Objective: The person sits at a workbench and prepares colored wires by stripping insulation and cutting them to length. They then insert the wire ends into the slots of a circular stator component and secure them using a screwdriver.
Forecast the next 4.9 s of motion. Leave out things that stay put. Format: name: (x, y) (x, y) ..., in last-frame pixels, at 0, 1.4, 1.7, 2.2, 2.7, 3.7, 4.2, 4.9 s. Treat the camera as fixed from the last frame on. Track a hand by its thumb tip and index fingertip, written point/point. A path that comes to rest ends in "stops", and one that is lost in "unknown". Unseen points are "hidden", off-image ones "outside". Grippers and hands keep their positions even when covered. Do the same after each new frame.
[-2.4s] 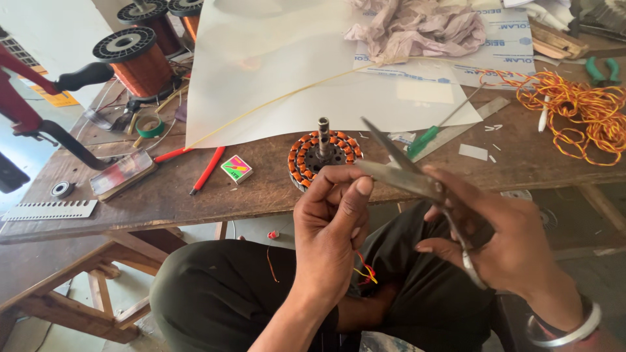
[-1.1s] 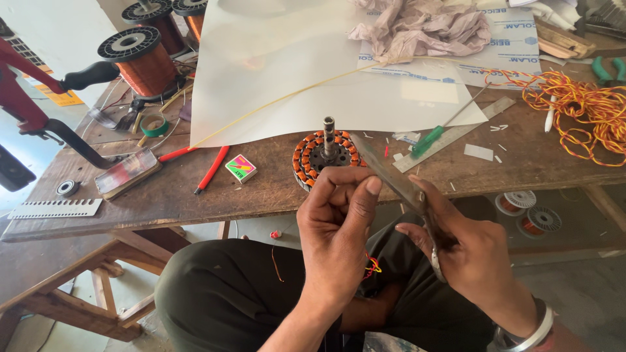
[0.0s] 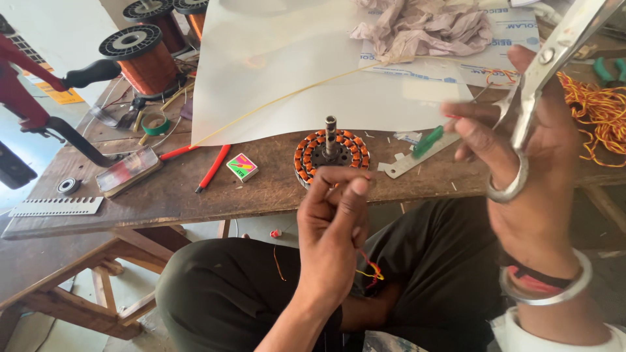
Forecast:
large metal scissors: (533, 83) (447, 165) (389, 163) (403, 160) (439, 171) (402, 202) (431, 203) (449, 115)
bunch of short red and yellow wires: (372, 269) (341, 261) (365, 276) (348, 274) (347, 260) (367, 254) (367, 253) (360, 267)
left hand: (359, 184)/(364, 184) (274, 215)/(279, 206) (376, 230)/(373, 206) (379, 224)/(378, 201) (348, 190)/(351, 183) (357, 192)/(354, 203) (359, 186)/(360, 180) (352, 198)/(352, 195)
right hand: (460, 135)/(497, 68) (427, 212)/(424, 144) (399, 212)/(392, 147) (404, 207)/(401, 139) (424, 220)/(428, 157) (390, 252)/(409, 180) (410, 224)/(428, 172) (460, 135)/(463, 111)

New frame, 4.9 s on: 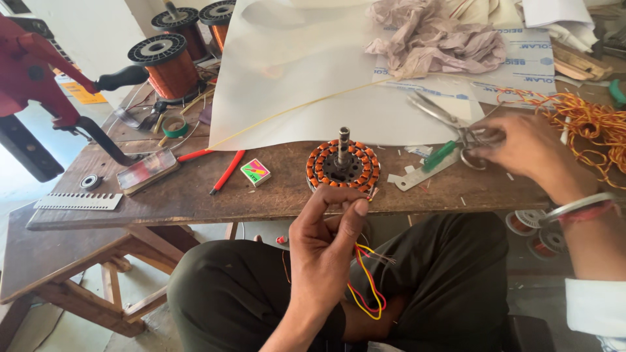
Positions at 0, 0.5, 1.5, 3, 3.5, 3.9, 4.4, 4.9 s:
bunch of short red and yellow wires: (367, 276) (365, 287) (379, 255) (378, 231) (369, 244) (363, 246) (356, 247) (348, 246)
left hand: (361, 207)/(362, 204) (347, 227)/(346, 223) (346, 219)/(352, 218) (351, 225)/(353, 223) (323, 207)/(332, 206) (321, 206)/(328, 204) (325, 207)/(330, 208) (331, 213)/(335, 212)
right hand: (471, 151)/(475, 127) (370, 306)/(357, 269) (393, 268)/(395, 258) (385, 220)/(386, 205) (383, 249)/(391, 243) (377, 254)/(384, 248) (370, 260)/(374, 252) (367, 258)/(369, 248)

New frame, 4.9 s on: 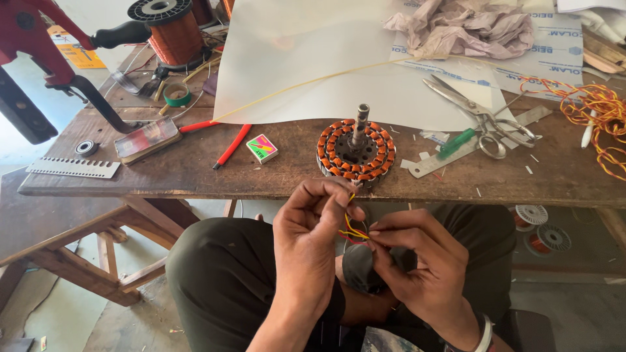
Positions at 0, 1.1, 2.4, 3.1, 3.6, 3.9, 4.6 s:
bunch of short red and yellow wires: (356, 231) (354, 263) (348, 272) (349, 280) (381, 236) (345, 252) (341, 252)
left hand: (341, 196)/(345, 196) (352, 208)/(352, 204) (366, 227)/(371, 219) (367, 221)/(377, 235) (368, 260)/(377, 234) (377, 276)/(395, 240) (367, 245)/(376, 233)
right hand: (374, 245)/(377, 234) (379, 219)/(385, 173) (385, 234)/(373, 209) (410, 247)/(397, 227) (402, 248)/(400, 236) (409, 246)/(403, 252) (402, 250)/(410, 221)

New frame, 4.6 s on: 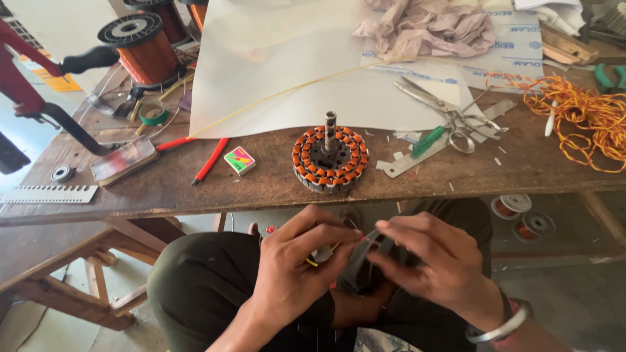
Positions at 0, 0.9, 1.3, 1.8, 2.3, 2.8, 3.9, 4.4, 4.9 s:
bunch of short red and yellow wires: (323, 256) (286, 234) (328, 259) (321, 263) (327, 254) (366, 237) (339, 279) (326, 267) (362, 228)
left hand: (349, 247)/(355, 235) (350, 263)/(359, 244) (355, 246)/(358, 235) (352, 246)/(357, 234) (348, 244)/(352, 232) (355, 245)/(357, 232) (355, 237)/(356, 225) (349, 239)/(351, 226) (349, 245)/(353, 231)
right hand: (381, 249)/(386, 221) (379, 231)/(372, 242) (378, 242)/(382, 226) (384, 249)/(383, 236) (399, 224)/(384, 253) (383, 227)/(385, 257) (376, 234)/(378, 219) (393, 232)/(385, 233) (402, 219)/(386, 257)

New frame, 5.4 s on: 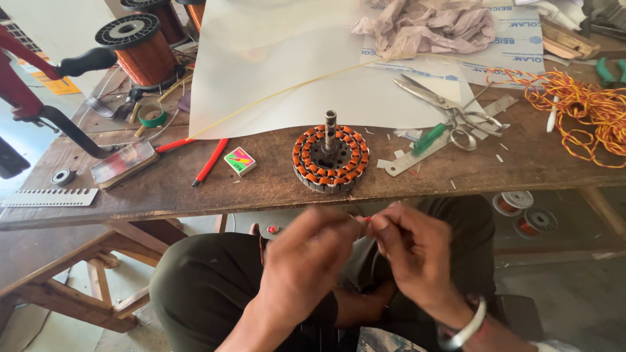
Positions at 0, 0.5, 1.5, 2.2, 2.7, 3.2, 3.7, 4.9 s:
bunch of short red and yellow wires: (363, 221) (338, 266) (346, 214) (326, 192) (290, 187) (259, 73) (286, 72) (305, 84)
left hand: (352, 244)/(356, 224) (355, 230)/(355, 216) (338, 219)/(341, 207) (276, 198)/(296, 181) (344, 269)/(339, 230) (310, 88)/(313, 78) (325, 79)/(324, 70) (337, 101)/(334, 93)
right hand: (379, 217)/(374, 228) (379, 224)/(382, 211) (377, 225)/(370, 212) (372, 194)/(365, 183) (374, 185)/(368, 175) (357, 186)/(345, 179) (353, 211)/(341, 210) (525, 280)/(517, 254)

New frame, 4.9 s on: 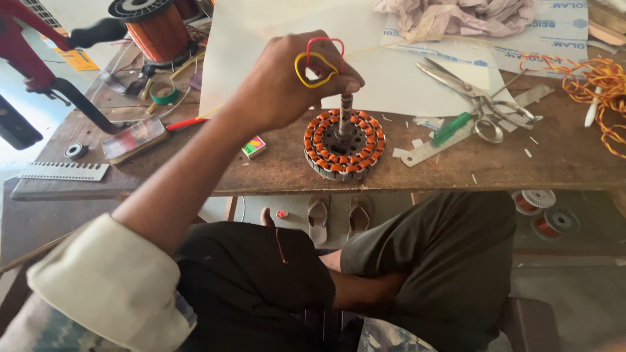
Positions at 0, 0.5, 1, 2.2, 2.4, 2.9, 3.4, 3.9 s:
bunch of short red and yellow wires: (321, 64) (323, 52) (325, 66) (336, 63) (334, 65) (326, 62) (329, 69) (322, 64)
left hand: (355, 83)/(352, 74) (350, 80)/(349, 79) (356, 86)/(350, 79) (359, 77)/(346, 74) (359, 78)/(348, 76) (345, 74)/(332, 70) (352, 88)/(338, 79) (350, 83)/(340, 85)

